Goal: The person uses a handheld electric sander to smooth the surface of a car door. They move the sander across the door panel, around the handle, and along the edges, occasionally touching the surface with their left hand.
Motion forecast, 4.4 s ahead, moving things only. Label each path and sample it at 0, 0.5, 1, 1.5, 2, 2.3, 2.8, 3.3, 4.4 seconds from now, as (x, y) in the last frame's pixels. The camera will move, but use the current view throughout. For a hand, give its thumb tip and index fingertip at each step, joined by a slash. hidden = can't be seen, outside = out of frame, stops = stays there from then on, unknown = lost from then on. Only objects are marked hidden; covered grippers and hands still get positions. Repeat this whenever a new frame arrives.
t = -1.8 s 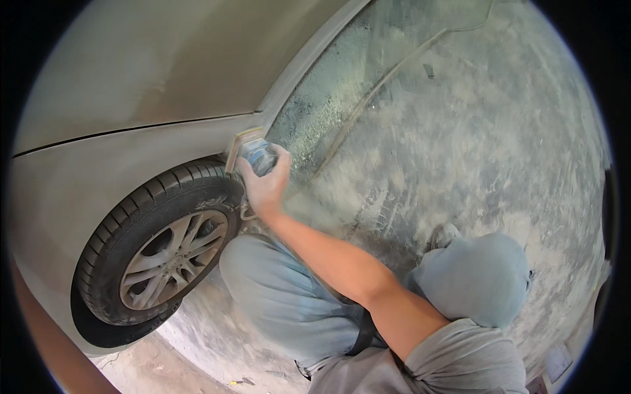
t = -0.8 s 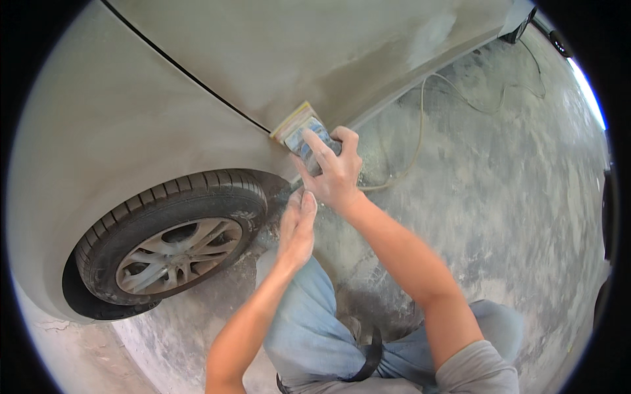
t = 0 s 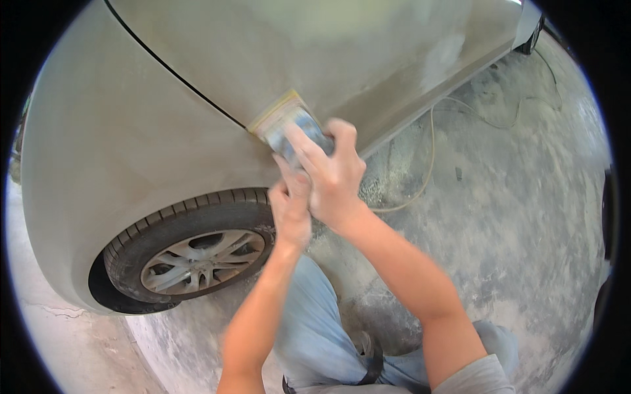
blue handheld sander with rectangular pad: (290, 130) (246, 83) outside hidden outside (263, 76) (319, 142) (310, 130) (417, 64)
left hand: (296, 172)/(314, 172) (243, 135)/(287, 123) (181, 14)/(263, 26) unknown
right hand: (287, 161)/(286, 128) (244, 120)/(236, 74) (183, 17)/outside unknown

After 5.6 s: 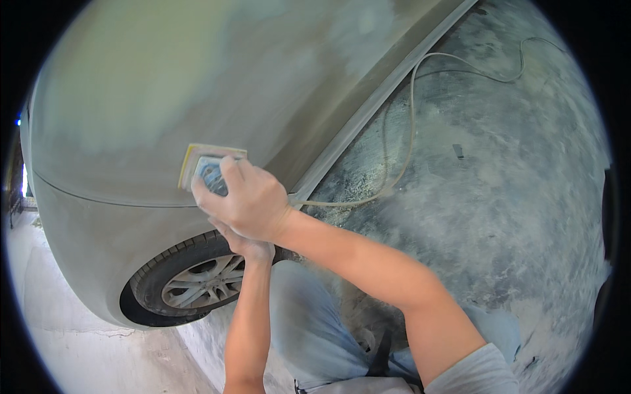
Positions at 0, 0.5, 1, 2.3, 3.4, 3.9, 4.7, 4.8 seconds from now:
blue handheld sander with rectangular pad: (212, 171) (288, 37) (317, 30) (330, 99) (326, 129) (285, 187) (284, 166) (271, 187)
left hand: (223, 215)/(213, 196) (290, 63)/(303, 63) (329, 54)/(325, 69) (338, 124)/(349, 137) (333, 148)/(335, 159) (290, 207)/(299, 207) (286, 200)/(292, 201) (280, 211)/(288, 209)
right hand: (216, 199)/(198, 182) (282, 57)/(306, 30) (307, 47)/(336, 20) (320, 113)/(342, 88) (319, 141)/(341, 120) (283, 199)/(293, 176) (276, 189)/(290, 166) (268, 205)/(279, 180)

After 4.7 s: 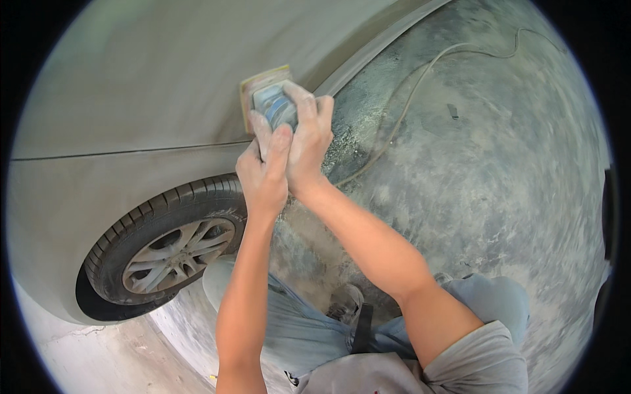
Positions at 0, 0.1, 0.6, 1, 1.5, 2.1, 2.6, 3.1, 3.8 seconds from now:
blue handheld sander with rectangular pad: (271, 100) (252, 127) (251, 145) (248, 155) (265, 137) (263, 150) (280, 128) (307, 96) (376, 29)
left hand: (273, 142)/(276, 147) (264, 156)/(271, 157) (250, 175)/(257, 162) (252, 176)/(252, 176) (269, 168)/(255, 178) (273, 173)/(254, 187) (292, 151)/(268, 166) (321, 122)/(286, 127) unknown
right hand: (261, 128)/(281, 99) (248, 150)/(264, 117) (243, 162)/(243, 135) (236, 162)/(264, 135) (247, 151)/(281, 135) (248, 155)/(279, 146) (267, 128)/(295, 125) (295, 90)/(323, 92) (373, 18)/(391, 34)

